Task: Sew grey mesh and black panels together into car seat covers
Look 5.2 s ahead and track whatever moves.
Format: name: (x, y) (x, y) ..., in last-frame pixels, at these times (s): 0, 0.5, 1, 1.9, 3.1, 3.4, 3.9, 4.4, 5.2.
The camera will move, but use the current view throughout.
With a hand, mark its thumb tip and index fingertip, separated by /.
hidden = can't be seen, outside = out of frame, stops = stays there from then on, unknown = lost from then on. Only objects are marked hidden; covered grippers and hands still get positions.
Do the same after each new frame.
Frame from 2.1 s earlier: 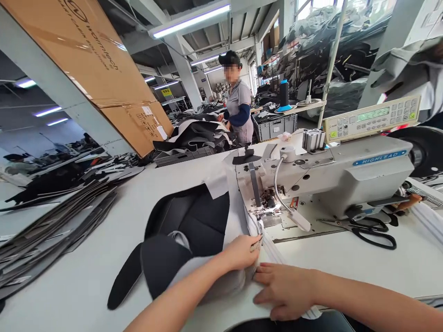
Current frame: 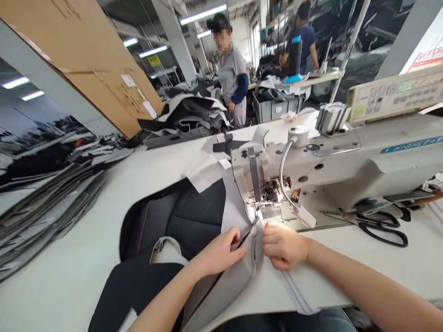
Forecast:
black and grey car seat cover: (187, 231) (182, 233) (179, 230) (178, 230) (188, 216) (188, 214) (184, 212) (179, 217) (177, 244)
long white striped fabric strip: (294, 290) (299, 292) (299, 292) (300, 294) (289, 274) (285, 269) (284, 280) (280, 272) (274, 280)
left hand: (243, 248)/(241, 243) (247, 249)/(251, 251) (246, 251)/(249, 226) (260, 244)/(258, 246) (259, 241)/(257, 217) (257, 236)/(256, 216) (253, 229)/(255, 217) (207, 281)/(216, 238) (260, 318)/outside
right hand: (267, 255)/(271, 256) (253, 265)/(249, 256) (245, 266)/(247, 256) (241, 255)/(236, 251) (267, 225)/(258, 213) (265, 223)/(259, 214) (263, 220)/(256, 214) (258, 229)/(253, 218) (251, 239)/(248, 238)

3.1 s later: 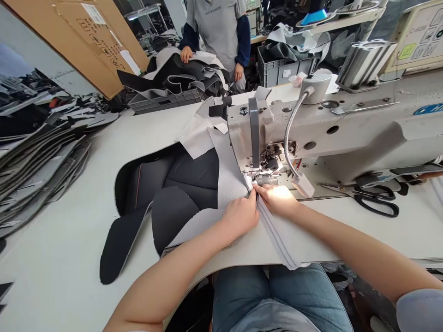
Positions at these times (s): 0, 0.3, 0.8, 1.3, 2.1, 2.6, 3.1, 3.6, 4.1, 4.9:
black and grey car seat cover: (180, 184) (180, 182) (176, 180) (170, 184) (168, 209) (169, 208) (162, 204) (164, 212) stops
long white striped fabric strip: (278, 238) (275, 234) (273, 243) (270, 237) (264, 243) (268, 252) (270, 246) (279, 235) (279, 242) (284, 251)
left hand: (252, 210)/(252, 188) (251, 206)/(251, 187) (248, 199)/(250, 188) (201, 242)/(209, 206) (249, 273)/(237, 285) (267, 223)/(262, 223) (239, 215)/(245, 169) (262, 244)/(256, 212) (245, 230)/(243, 225) (248, 230)/(252, 202)
right hand: (262, 196)/(253, 184) (260, 194)/(254, 186) (258, 191)/(251, 185) (253, 199)/(248, 189) (245, 208)/(242, 207) (253, 226)/(245, 219) (266, 219)/(251, 205) (270, 212)/(260, 208) (263, 209)/(254, 201) (266, 216)/(257, 215)

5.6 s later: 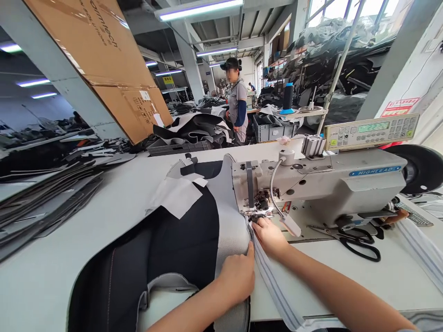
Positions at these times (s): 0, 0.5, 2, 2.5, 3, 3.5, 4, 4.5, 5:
black and grey car seat cover: (170, 244) (171, 247) (178, 245) (183, 236) (186, 232) (191, 231) (190, 232) (186, 236) (185, 227)
long white striped fabric strip: (276, 288) (272, 278) (278, 287) (277, 293) (279, 292) stops
left hand: (247, 270)/(251, 242) (249, 270)/(251, 242) (248, 262)/(251, 240) (254, 251)/(252, 232) (255, 243)/(253, 228) (265, 331)/(269, 283) (243, 288)/(252, 272) (255, 287)/(257, 256) (241, 263)/(251, 244)

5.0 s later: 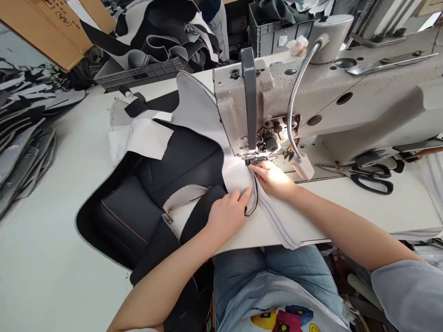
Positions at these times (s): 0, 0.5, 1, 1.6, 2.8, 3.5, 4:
black and grey car seat cover: (166, 180) (166, 171) (165, 162) (164, 151) (164, 154) (142, 184) (133, 187)
long white striped fabric strip: (277, 221) (279, 220) (279, 219) (286, 217) (294, 225) (288, 233) (289, 232)
black-handled scissors: (363, 177) (363, 177) (363, 177) (363, 177) (359, 175) (324, 203) (273, 205)
left hand: (238, 207)/(248, 188) (248, 202)/(253, 191) (241, 185)/(250, 179) (238, 169)/(242, 169) (233, 172)/(240, 170) (234, 195)/(233, 196) (230, 192)/(229, 195)
right hand: (257, 173)/(248, 167) (257, 172)/(253, 170) (255, 174)/(248, 171) (254, 174)/(247, 169) (348, 185)/(342, 174) (323, 211)/(310, 192) (264, 211)/(257, 195)

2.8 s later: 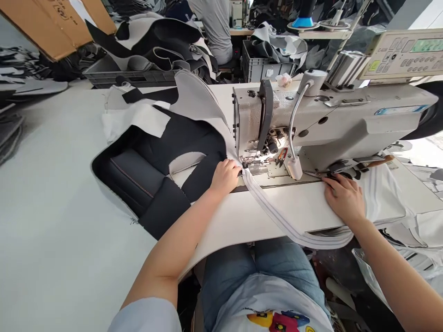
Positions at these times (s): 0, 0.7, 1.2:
black and grey car seat cover: (170, 152) (150, 177) (138, 180)
black-handled scissors: (332, 180) (309, 202) (268, 203)
left hand: (233, 174)/(238, 173) (236, 192)/(235, 194) (233, 189)/(232, 191)
right hand: (325, 187)/(321, 178) (309, 207)/(298, 192) (261, 208)/(254, 194)

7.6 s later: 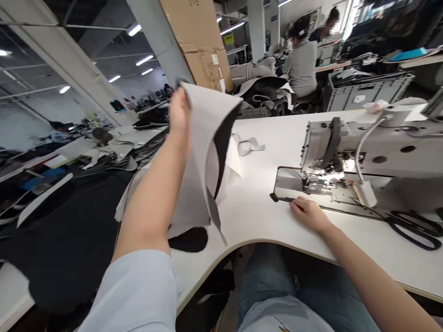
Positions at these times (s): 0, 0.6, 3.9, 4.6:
black and grey car seat cover: (176, 219) (176, 219) (196, 206) (188, 208)
black and grey fabric side panel: hidden (242, 159) (275, 198) (265, 203)
right hand: (290, 204)/(294, 212) (280, 195)/(275, 195) (244, 292)/(235, 287) (247, 252)/(237, 246)

